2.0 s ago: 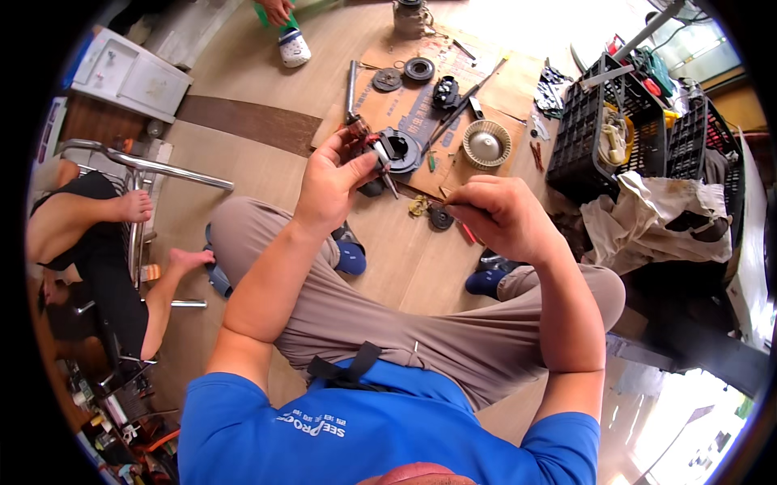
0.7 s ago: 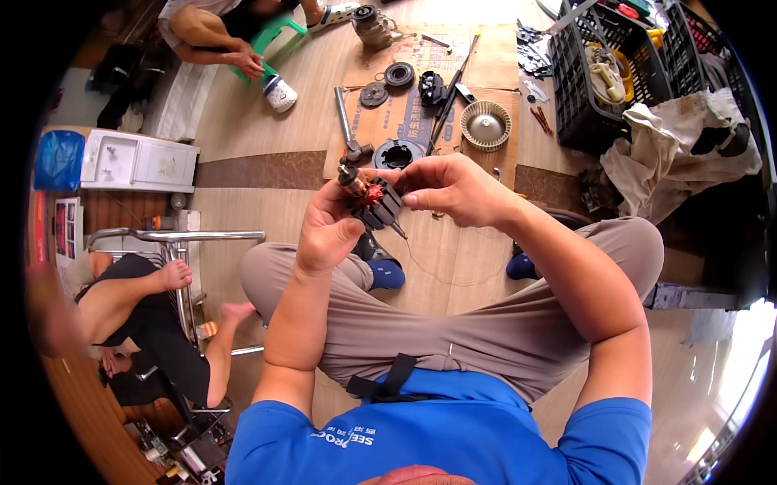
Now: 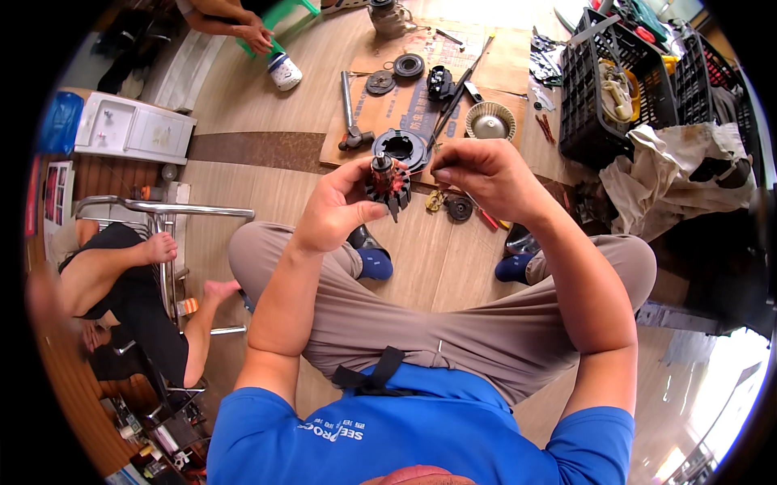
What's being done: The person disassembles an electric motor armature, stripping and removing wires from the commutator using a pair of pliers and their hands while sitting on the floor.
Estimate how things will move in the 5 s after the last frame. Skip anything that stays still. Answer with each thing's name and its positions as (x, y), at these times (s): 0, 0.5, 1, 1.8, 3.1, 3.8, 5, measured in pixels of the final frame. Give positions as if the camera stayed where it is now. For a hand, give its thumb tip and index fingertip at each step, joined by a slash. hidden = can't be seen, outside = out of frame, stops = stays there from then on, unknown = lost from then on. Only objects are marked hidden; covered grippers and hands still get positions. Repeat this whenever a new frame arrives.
motor armature with copper windings: (388, 182) (352, 154) (281, 136) (285, 128) (357, 143) (392, 184) (378, 159)
thin copper wire strand: (430, 178) (431, 199) (436, 171) (448, 163) hidden (422, 184) (449, 142)
left hand: (386, 210)/(394, 161) (370, 175)/(350, 132) (300, 138)/(271, 122) (307, 131)/(274, 119) (366, 156)/(348, 128) (401, 218)/(395, 162) (386, 183)/(379, 139)
right hand: (439, 179)/(434, 176) (451, 212)/(449, 205) (457, 177)/(457, 172) (470, 176)/(470, 165) (450, 253)/(452, 202) (427, 183)/(425, 194) (466, 142)/(461, 140)

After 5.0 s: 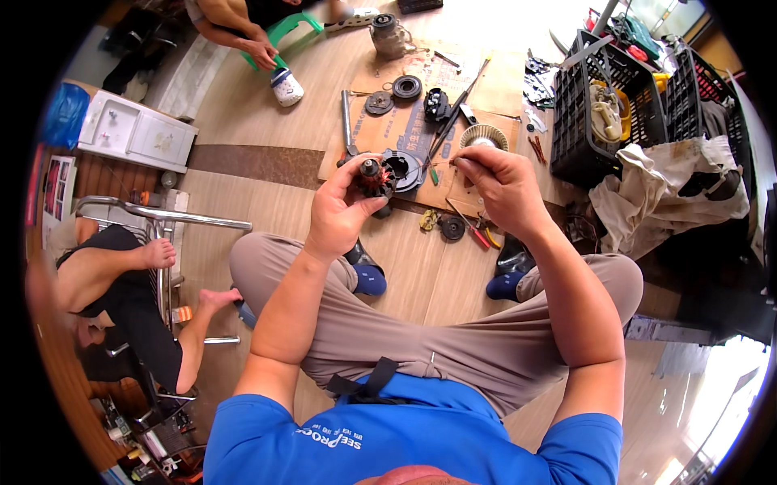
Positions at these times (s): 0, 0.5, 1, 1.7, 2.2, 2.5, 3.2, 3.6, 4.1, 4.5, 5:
motor armature with copper windings: (376, 178) (322, 152) (273, 148) (253, 150) (335, 171) (403, 165) (387, 178) (388, 185) (400, 183) (382, 183) (386, 181)
thin copper wire strand: (443, 164) (437, 175) (473, 164) hidden hidden hidden hidden hidden hidden hidden hidden
left hand: (384, 201)/(378, 159) (339, 164)/(315, 134) (292, 152)/(260, 134) (267, 153)/(243, 140) (364, 176)/(339, 150) (419, 188)/(393, 151) (389, 197)/(377, 160) (386, 200)/(384, 163) (399, 202)/(399, 163) (387, 199)/(385, 165) (394, 203)/(392, 167)
right hand: (459, 164)/(455, 162) (456, 183)/(460, 179) (489, 167)/(499, 167) (492, 188)/(488, 161) (418, 188)/(418, 169) (430, 186)/(428, 180) (408, 191)/(408, 197) (418, 177)/(421, 173) (443, 165)/(446, 161) (447, 159)/(447, 157) (473, 173)/(469, 166)

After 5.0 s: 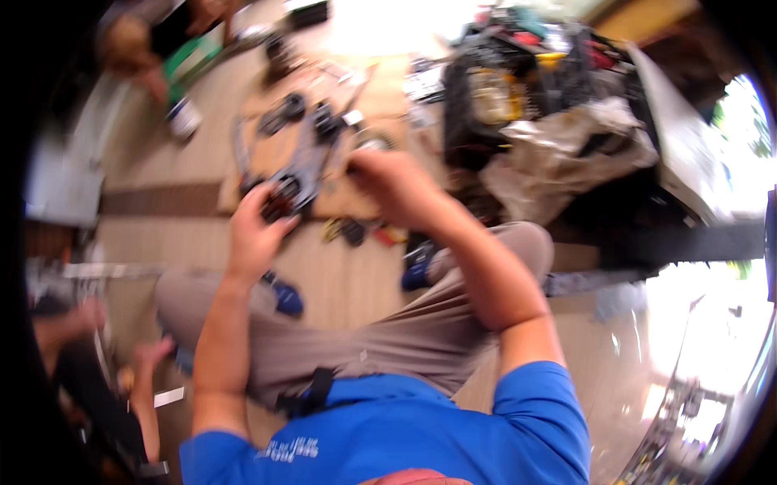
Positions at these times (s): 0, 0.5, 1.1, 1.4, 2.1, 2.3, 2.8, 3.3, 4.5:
motor armature with copper windings: (279, 202) (279, 204) (294, 224) (303, 228) (306, 232) (307, 232) (286, 222) (251, 211) (215, 196)
thin copper wire strand: hidden (330, 184) (330, 182) (319, 210) (317, 207) (318, 207) (331, 177) (343, 136) (409, 113)
left hand: (290, 222)/(282, 188) (291, 224)/(279, 194) (295, 237)/(295, 201) (304, 242)/(305, 207) (294, 231)/(307, 205) (296, 231)/(309, 206) (277, 217)/(288, 197) (227, 206)/(256, 192) (191, 196)/(218, 177)
right hand: (357, 178)/(352, 172) (351, 188)/(349, 178) (356, 180)/(348, 164) (340, 212)/(331, 203) (327, 210)/(332, 208) (329, 210)/(333, 206) (371, 169)/(367, 161) (408, 116)/(403, 99) (455, 106)/(455, 99)

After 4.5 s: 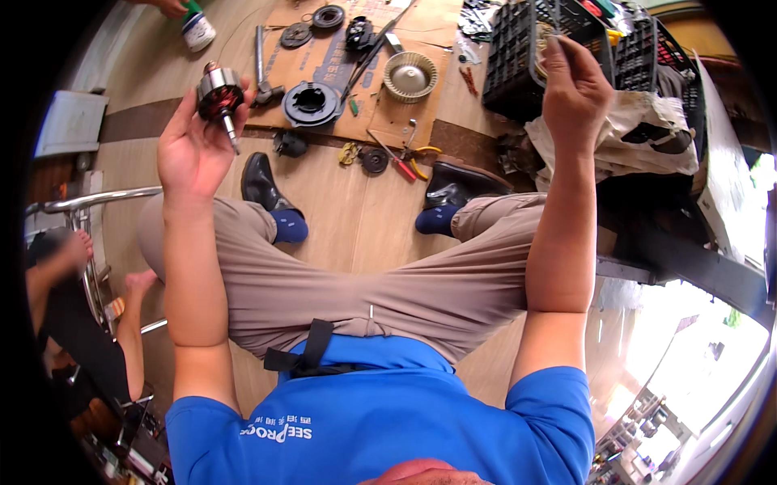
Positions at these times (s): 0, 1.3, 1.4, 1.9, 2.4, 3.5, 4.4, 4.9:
motor armature with copper windings: (220, 97) (244, 107) (248, 106) (242, 108) (261, 117) (287, 127) (320, 158) (322, 155)
yellow-handled pliers: (413, 156) hidden hidden (402, 161) (324, 174) (329, 130) (344, 177) (358, 171)
thin copper wire strand: (486, 36) (277, 49) (286, 44) (287, 38) hidden hidden hidden hidden
left hand: (189, 96)/(226, 74) (220, 105)/(243, 82) (221, 104)/(249, 80) (206, 104)/(250, 77) (229, 114)/(260, 78) (253, 109)/(296, 105) (287, 138)/(327, 122) (294, 143)/(326, 121)
right hand: (544, 45)/(544, 39) (418, 163)/(421, 154) (417, 161)/(419, 156) (407, 165)/(409, 160) (340, 165)/(340, 166) (358, 109)/(355, 126) (333, 130)/(320, 174) (341, 140)/(315, 158)

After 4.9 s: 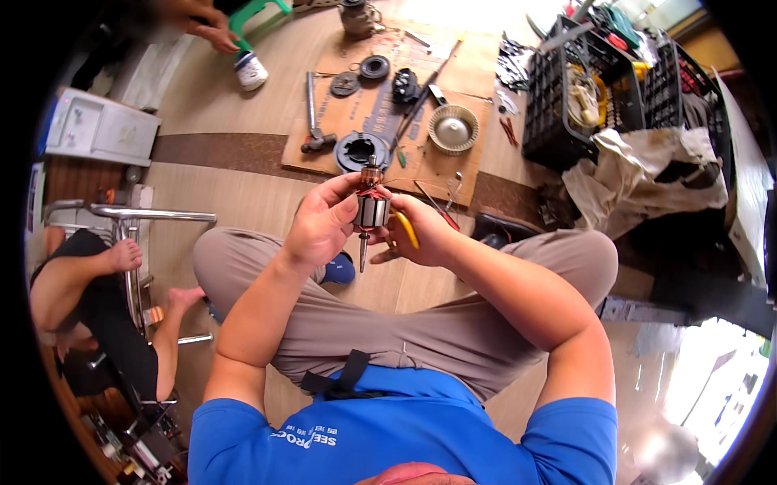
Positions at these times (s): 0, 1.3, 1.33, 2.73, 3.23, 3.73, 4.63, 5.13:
motor armature with copper windings: (370, 209) (351, 192) (351, 192) (350, 186) (313, 169) (325, 170) (370, 207) (366, 214)
yellow-handled pliers: (402, 223) (381, 186) (381, 186) (390, 180) (444, 209) (439, 213) (443, 219) (443, 219)
thin copper wire strand: hidden (525, 202) (525, 202) hidden hidden hidden hidden (415, 152)
left hand: (347, 198)/(375, 178) (333, 177)/(360, 167) (333, 177)/(360, 167) (337, 166)/(357, 175) (298, 150)/(316, 148) (327, 158)/(332, 160) (381, 216)/(365, 210) (388, 149)/(398, 160)
right hand: (388, 193)/(364, 208) (394, 200)/(398, 163) (394, 199)/(397, 163) (403, 190)/(406, 172) (440, 216)/(455, 208) (446, 222)/(450, 211) (447, 199)/(448, 199) (416, 163)/(422, 162)

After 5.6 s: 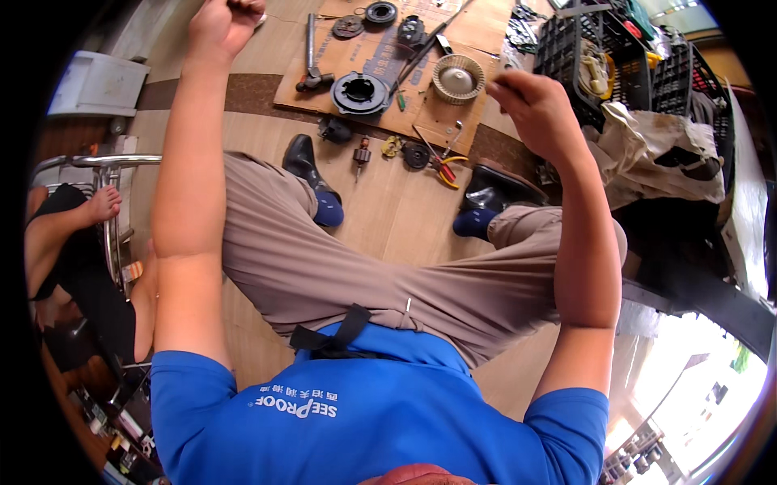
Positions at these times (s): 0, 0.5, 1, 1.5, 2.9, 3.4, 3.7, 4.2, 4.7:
thin copper wire strand: (388, 42) (349, 47) (333, 42) (333, 50) (378, 47) (399, 57) (392, 59) (393, 59) (367, 46)
left hand: outside (140, 32)/(157, 22) (133, 32)/(141, 24) (118, 47)/(124, 42) outside (369, 16)/(379, 19) outside/(350, 2) (368, 16)/(387, 17) (333, 4)/(353, 4)
right hand: (490, 90)/(495, 89) (512, 107)/(516, 107) (512, 95)/(517, 96) (536, 93)/(538, 89) (421, 99)/(418, 88) (407, 79)/(407, 87) (414, 90)/(416, 99) (401, 82)/(387, 81) (389, 77)/(374, 80)

